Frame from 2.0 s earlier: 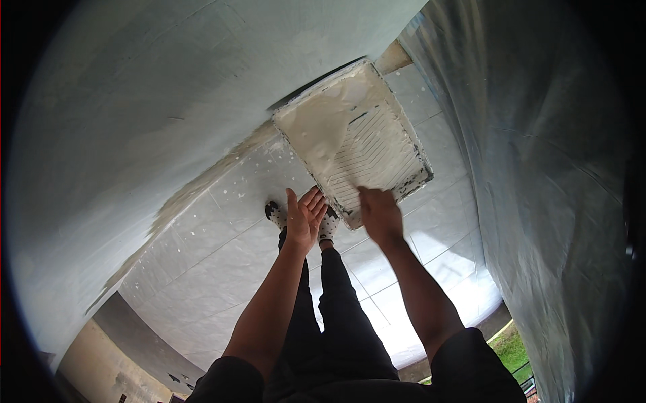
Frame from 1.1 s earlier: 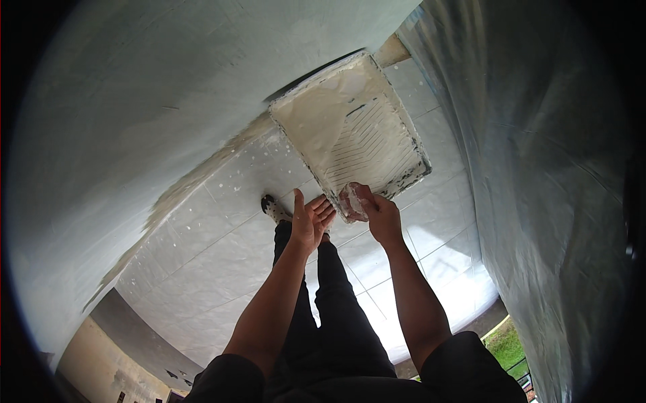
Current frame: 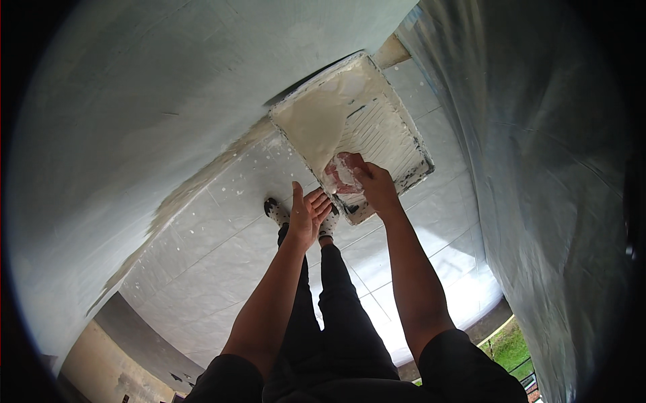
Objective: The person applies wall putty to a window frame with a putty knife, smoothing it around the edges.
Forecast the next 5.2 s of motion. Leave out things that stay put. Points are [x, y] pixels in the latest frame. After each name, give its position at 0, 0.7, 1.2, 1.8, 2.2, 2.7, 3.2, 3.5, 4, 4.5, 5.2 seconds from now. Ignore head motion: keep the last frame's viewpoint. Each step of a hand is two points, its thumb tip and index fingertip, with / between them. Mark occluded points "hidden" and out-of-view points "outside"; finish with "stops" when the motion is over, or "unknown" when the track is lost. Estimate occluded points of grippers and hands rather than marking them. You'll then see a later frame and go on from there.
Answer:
red plastic putty scraper: [345, 172] [346, 175] [371, 199] [322, 222] hidden hidden hidden hidden hidden hidden hidden
left hand: [291, 182]/[322, 190] [294, 182]/[324, 189] [271, 213]/[308, 208] [104, 290]/[177, 230] unknown
right hand: [354, 168]/[353, 169] [357, 170]/[350, 173] [385, 209]/[375, 191] [409, 218]/[328, 183] unknown

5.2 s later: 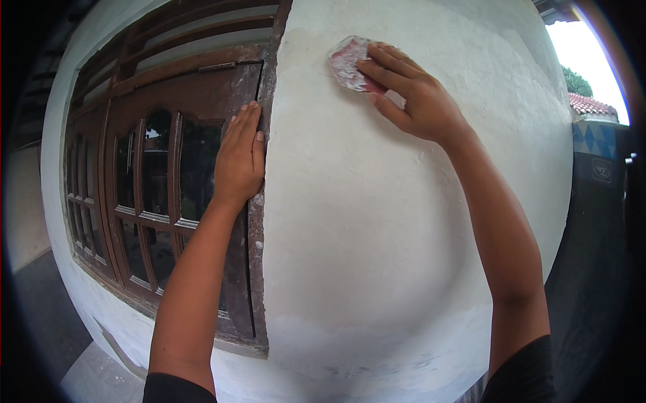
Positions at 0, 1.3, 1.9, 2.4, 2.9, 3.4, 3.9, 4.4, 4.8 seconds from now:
red plastic putty scraper: [356, 64] [382, 84] [389, 66] [388, 56] [375, 55] [361, 63] [351, 61] [369, 83] [377, 90]
right hand: [376, 93]/[364, 66] [402, 110]/[391, 81] [400, 90]/[394, 59] [402, 84]/[396, 54] [393, 84]/[385, 53] [385, 88]/[376, 58] [372, 86]/[360, 56] [394, 109]/[382, 78] [399, 121]/[386, 90]

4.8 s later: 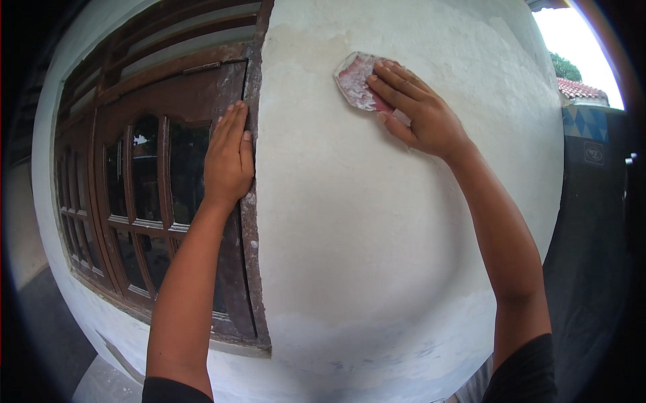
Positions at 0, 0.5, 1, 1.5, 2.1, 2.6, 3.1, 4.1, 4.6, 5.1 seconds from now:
red plastic putty scraper: [364, 82] [359, 90] [381, 25] [409, 51] [362, 45] [345, 51] [358, 56] [391, 62] [409, 64] [393, 60]
right hand: [388, 112]/[374, 81] [381, 119]/[369, 89] [393, 30]/[394, 27] [418, 45]/[416, 53] [379, 42]/[382, 48] [364, 43]/[370, 50] [375, 52]/[383, 58] [398, 55]/[401, 62] [415, 60]/[415, 65] [405, 56]/[406, 62]

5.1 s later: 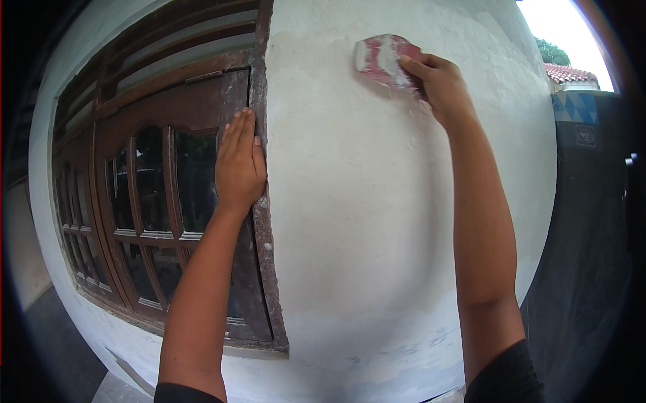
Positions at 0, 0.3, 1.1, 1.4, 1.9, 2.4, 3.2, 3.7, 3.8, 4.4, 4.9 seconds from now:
red plastic putty scraper: [389, 61] [383, 57] [363, 59] [362, 57] [322, 52] [335, 62] [358, 47] [349, 65] [379, 64] [389, 59] [382, 23]
right hand: [400, 57]/[400, 63] [392, 53]/[397, 59] [378, 54]/[385, 60] [380, 55]/[382, 61] [342, 49]/[350, 56] [354, 55]/[361, 59] [371, 42]/[376, 49] [369, 57]/[374, 62] [390, 60]/[397, 65] [404, 59]/[406, 67] [401, 48]/[407, 38]

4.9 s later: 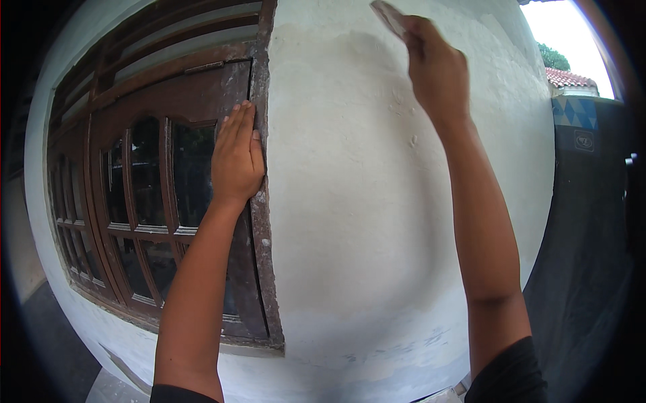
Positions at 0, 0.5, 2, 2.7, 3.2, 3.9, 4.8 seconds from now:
red plastic putty scraper: [392, 19] [356, 95] [378, 44] [421, 52] [400, 45] [462, 278] outside
right hand: [410, 45]/[415, 36] [381, 113]/[377, 86] [399, 43]/[402, 49] [429, 52]/[428, 57] [416, 43]/[418, 51] [476, 274]/[465, 257] outside

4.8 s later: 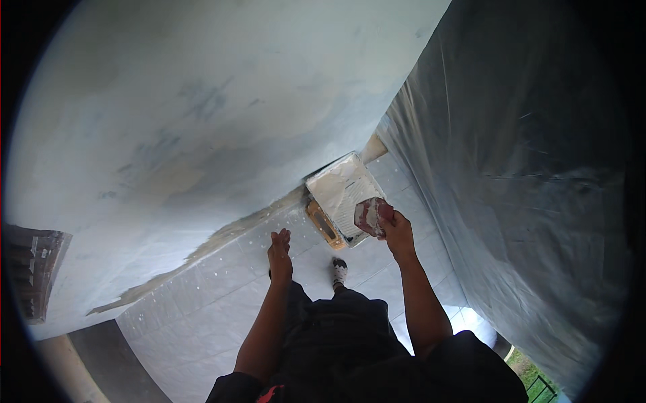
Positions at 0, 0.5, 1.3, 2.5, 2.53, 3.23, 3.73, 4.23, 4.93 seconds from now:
red plastic putty scraper: [372, 217] [358, 225] [337, 218] [341, 217] [342, 217] [336, 217] [353, 218] [377, 206] outside
left hand: [273, 233]/[286, 230] [308, 236]/[320, 242] [312, 223]/[323, 228] [309, 225]/[324, 228] [310, 225]/[324, 228] [311, 224]/[324, 228] [296, 245]/[310, 245] [294, 235]/[312, 229] [47, 181]/[85, 89]
right hand: [380, 220]/[379, 213] [361, 227]/[366, 228] [342, 216]/[344, 216] [346, 214]/[346, 216] [345, 214]/[346, 215] [342, 214]/[342, 213] [361, 217]/[355, 213] [394, 200]/[381, 198] [488, 16]/outside

